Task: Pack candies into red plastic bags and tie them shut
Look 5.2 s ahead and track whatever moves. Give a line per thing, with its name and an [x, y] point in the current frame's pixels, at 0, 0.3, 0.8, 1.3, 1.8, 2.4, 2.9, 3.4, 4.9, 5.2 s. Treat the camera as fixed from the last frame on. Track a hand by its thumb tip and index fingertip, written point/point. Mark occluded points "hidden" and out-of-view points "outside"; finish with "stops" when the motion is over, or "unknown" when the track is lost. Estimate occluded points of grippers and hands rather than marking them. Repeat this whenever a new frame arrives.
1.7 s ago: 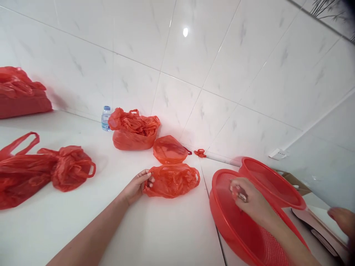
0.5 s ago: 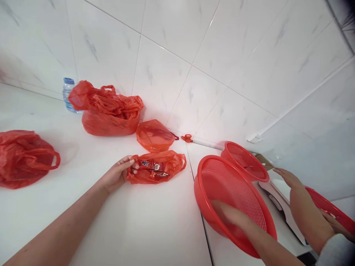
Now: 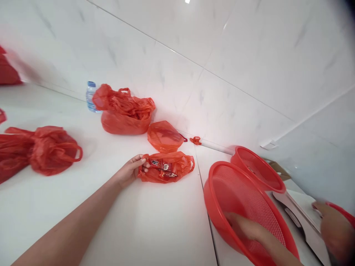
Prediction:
red plastic bag: [166, 167] [164, 168] [163, 166] [166, 166] [177, 153] [185, 175] [179, 185] [187, 186] [172, 177] [173, 171]
handful of red wrapped candies: [163, 168] [163, 168] [163, 168] [163, 168] hidden hidden hidden [164, 184] hidden hidden
handful of red wrapped candies: hidden hidden [173, 171] [166, 174] hidden hidden hidden hidden hidden hidden
left hand: [146, 160]/[148, 158] [144, 160]/[146, 157] [142, 164]/[147, 155] [143, 162]/[148, 154] [187, 120]/[185, 116] [192, 134]/[192, 110] [141, 144]/[145, 139] [144, 165]/[145, 168] [157, 184]/[157, 159] [154, 153]/[156, 150]

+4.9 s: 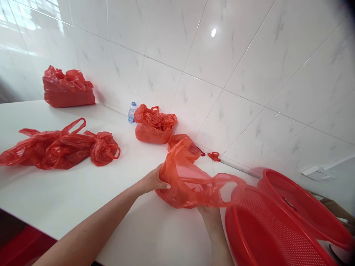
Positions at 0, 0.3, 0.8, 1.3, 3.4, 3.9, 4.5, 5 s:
red plastic bag: [186, 185] [187, 179] [183, 180] [183, 184] [180, 193] stops
left hand: [172, 187]/[174, 166] [172, 160]/[174, 157] [174, 162]/[177, 162] [176, 165]/[178, 165] [175, 163]/[171, 172] [184, 172]/[181, 174] [184, 169]/[185, 175] [182, 169]/[183, 172]
right hand: [209, 189]/[205, 182] [213, 180]/[209, 173] [197, 175]/[188, 169] [199, 172]/[188, 169] [186, 179]/[186, 181] [181, 176]/[181, 168] [183, 173]/[183, 180] [194, 174]/[186, 173]

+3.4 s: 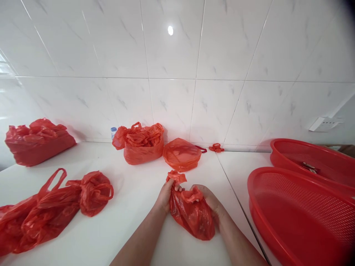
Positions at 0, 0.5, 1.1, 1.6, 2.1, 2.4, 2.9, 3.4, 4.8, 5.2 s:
red plastic bag: [191, 211] [192, 213] [194, 214] [194, 211] [190, 208] [191, 208] [196, 208] [190, 196] [172, 184] [122, 184]
left hand: [175, 178]/[175, 190] [189, 183]/[187, 187] [187, 181]/[191, 186] [185, 182]/[188, 183] [182, 183]/[182, 175] [184, 183]/[183, 180] [184, 183]/[188, 179] [160, 175]/[163, 174] [164, 184]/[165, 178] [111, 185]/[109, 182]
right hand: [193, 192]/[194, 194] [185, 193]/[183, 182] [188, 186]/[191, 193] [199, 183]/[191, 185] [191, 191]/[189, 185] [195, 188]/[190, 187] [204, 182]/[200, 180] [216, 180]/[218, 175] [204, 184]/[202, 182] [205, 183]/[203, 180]

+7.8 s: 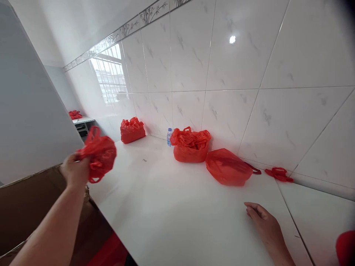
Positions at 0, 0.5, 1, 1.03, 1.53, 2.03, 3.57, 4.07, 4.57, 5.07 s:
red plastic bag: [228, 168] [228, 168] [228, 168] [228, 168] [228, 168] [225, 165] [238, 192] [237, 192] [231, 191] [222, 200]
red plastic colander basket: hidden hidden outside outside outside outside hidden hidden hidden [343, 244]
right hand: [248, 208]/[245, 205] [248, 207]/[243, 205] [249, 206]/[243, 203] [249, 206]/[243, 203] [249, 206]/[242, 202] outside/[315, 265] unknown

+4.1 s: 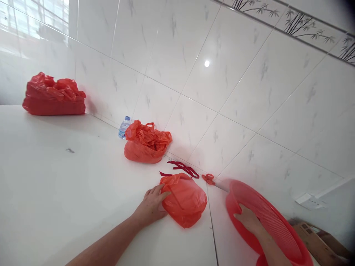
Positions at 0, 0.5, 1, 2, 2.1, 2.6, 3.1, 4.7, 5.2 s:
red plastic bag: [184, 199] [179, 199] [171, 211] [176, 220] stops
red plastic colander basket: hidden hidden [240, 236] outside stops
handful of red wrapped candies: hidden [224, 252] [224, 252] [224, 252] [224, 252] [218, 245] hidden [169, 214] [169, 214]
left hand: [162, 211]/[171, 194] [159, 204]/[165, 193] [150, 200]/[150, 195] [159, 210]/[156, 198] [159, 210]/[156, 198] [159, 207]/[156, 196] [159, 207]/[156, 197] [155, 200]/[153, 205] [156, 202]/[154, 205]

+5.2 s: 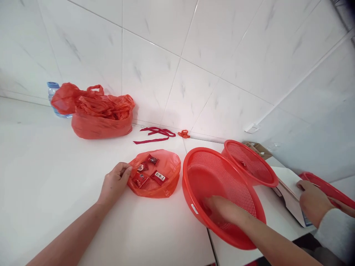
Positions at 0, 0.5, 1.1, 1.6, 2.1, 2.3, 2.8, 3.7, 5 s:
red plastic bag: [154, 174] [154, 177] [153, 176] [152, 176] [155, 175] [154, 170] [149, 172] [144, 184] [146, 190]
handful of red wrapped candies: [150, 171] [150, 171] [150, 171] [150, 171] [148, 169] [146, 166] [143, 170] [141, 180] hidden
left hand: [132, 168]/[131, 171] [128, 168]/[129, 173] [127, 168]/[127, 173] [129, 167]/[122, 161] [130, 157]/[133, 159] [126, 147]/[130, 147] [114, 144]/[120, 140] [129, 171]/[129, 170] [139, 169]/[131, 177]

